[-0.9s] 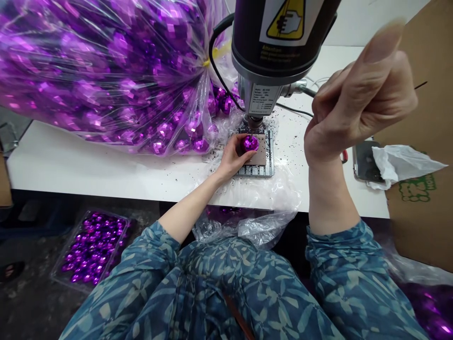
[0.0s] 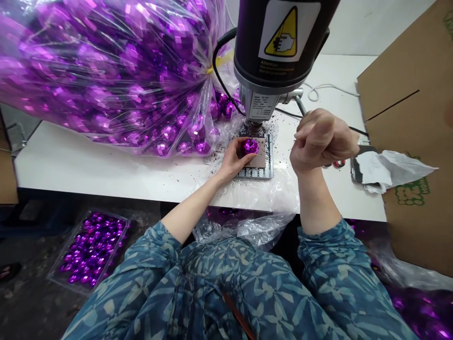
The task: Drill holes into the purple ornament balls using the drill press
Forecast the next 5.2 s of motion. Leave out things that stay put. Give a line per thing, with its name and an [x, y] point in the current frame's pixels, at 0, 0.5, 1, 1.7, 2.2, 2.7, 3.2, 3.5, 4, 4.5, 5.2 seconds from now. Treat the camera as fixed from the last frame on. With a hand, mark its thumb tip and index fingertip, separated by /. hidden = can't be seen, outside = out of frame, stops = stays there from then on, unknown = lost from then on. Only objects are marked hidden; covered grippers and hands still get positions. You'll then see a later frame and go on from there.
drill press feed lever: [301, 107] [311, 83] [310, 80] [312, 81] [316, 69] [316, 73] [314, 81] [312, 81] [314, 81] [304, 97] [302, 104]
purple ornament ball: [251, 146] [243, 154] [239, 220] hidden hidden hidden hidden hidden hidden hidden hidden
purple ornament ball: hidden hidden hidden hidden [221, 102] [218, 135] [240, 145] [245, 144] [250, 148] stops
left hand: [257, 154]/[248, 140] [249, 164]/[241, 149] [244, 224]/[250, 218] [238, 214]/[240, 219] [232, 115]/[239, 109] [210, 123]/[219, 126] [244, 148]/[237, 141] [249, 151]/[241, 139] [255, 156]/[248, 142] stops
right hand: [322, 125]/[292, 142] outside/[361, 7] outside/[367, 5] outside/[344, 19] unknown

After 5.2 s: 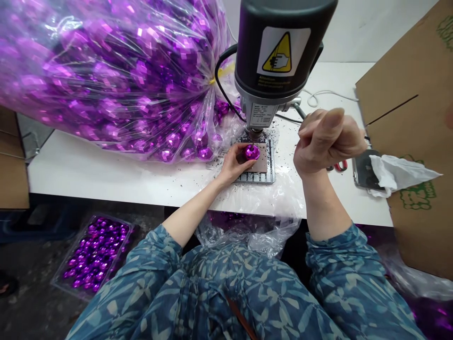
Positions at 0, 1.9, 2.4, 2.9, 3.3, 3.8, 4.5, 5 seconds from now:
drill press feed lever: [299, 111] [310, 89] [308, 91] [309, 90] [309, 92] [307, 93] [305, 96] [305, 98]
purple ornament ball: hidden hidden hidden hidden hidden [217, 112] [234, 147] [237, 146]
right hand: [336, 114]/[299, 137] outside/[317, 67] outside/[318, 69] unknown

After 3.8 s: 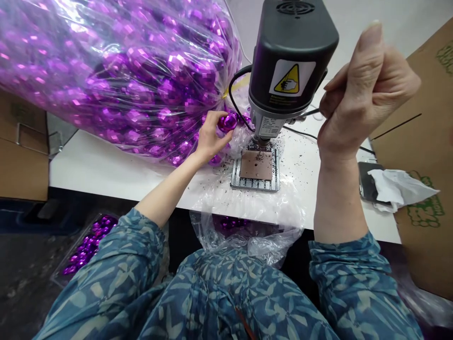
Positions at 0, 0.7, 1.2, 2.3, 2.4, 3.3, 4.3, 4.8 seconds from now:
drill press feed lever: [311, 112] [310, 114] [310, 116] [308, 118] [307, 122] [305, 126] [312, 111] [311, 110]
purple ornament ball: [227, 122] [241, 154] [244, 154] [258, 160] [258, 160] [258, 161] [254, 203] hidden
left hand: [233, 130]/[230, 114] [238, 150]/[237, 149] [243, 155]/[240, 145] [263, 170]/[256, 154] [264, 170]/[255, 154] [264, 170]/[255, 155] [258, 212]/[257, 198] unknown
right hand: [383, 25]/[322, 92] [372, 38]/[318, 84] [373, 43]/[318, 78] [369, 65]/[323, 77] [364, 83]/[336, 73] [332, 141]/[315, 128] [385, 13]/[339, 51] [385, 12]/[339, 49]

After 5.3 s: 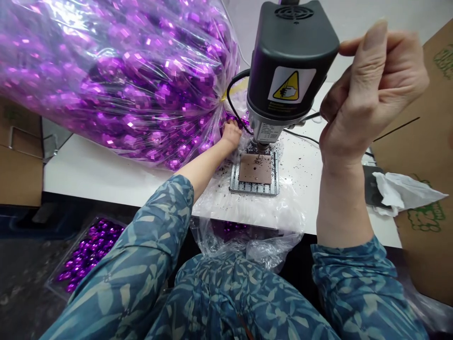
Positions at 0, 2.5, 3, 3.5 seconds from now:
drill press feed lever: [312, 115] [295, 131] stops
left hand: [238, 133]/[240, 133] [227, 142]/[236, 143] unknown
right hand: [385, 23]/[336, 56] [333, 57]/[307, 74] [330, 71]/[309, 80] [328, 68]/[308, 81]

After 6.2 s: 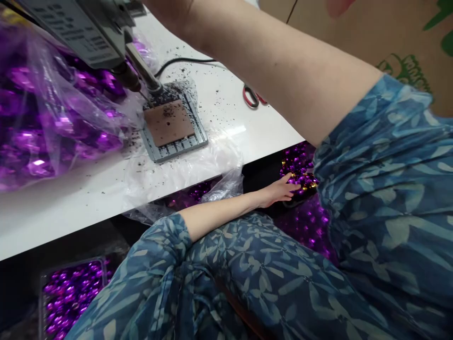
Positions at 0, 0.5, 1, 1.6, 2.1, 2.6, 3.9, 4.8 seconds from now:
purple ornament ball: hidden hidden hidden [95, 103] [150, 119] [164, 112] [168, 114] [169, 113]

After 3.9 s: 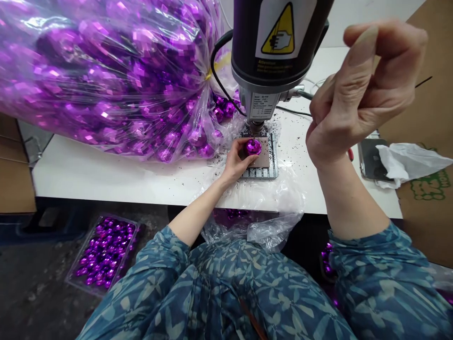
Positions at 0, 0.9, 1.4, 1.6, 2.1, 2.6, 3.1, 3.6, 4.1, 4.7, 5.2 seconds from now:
drill press feed lever: [305, 94] [303, 100] [307, 90] [311, 83] [312, 79] [313, 76] [312, 77] [314, 81] [314, 80] [308, 91] [305, 97]
purple ornament ball: [253, 147] [254, 146] [253, 146] [247, 155] hidden hidden hidden hidden hidden hidden hidden
purple ornament ball: hidden hidden hidden hidden hidden hidden [220, 134] [246, 143] [254, 148] stops
left hand: [261, 154]/[251, 140] [261, 154]/[250, 140] [260, 154]/[250, 140] [254, 161]/[242, 148] [231, 174]/[238, 172] [231, 113]/[238, 104] [220, 137]/[219, 122] [248, 146]/[240, 138] [258, 156]/[250, 140] stops
right hand: [369, 53]/[306, 42] [341, 104]/[322, 94] [383, 14]/[340, 18] outside outside outside outside outside outside [370, 41]/[343, 34] [353, 87]/[334, 76]

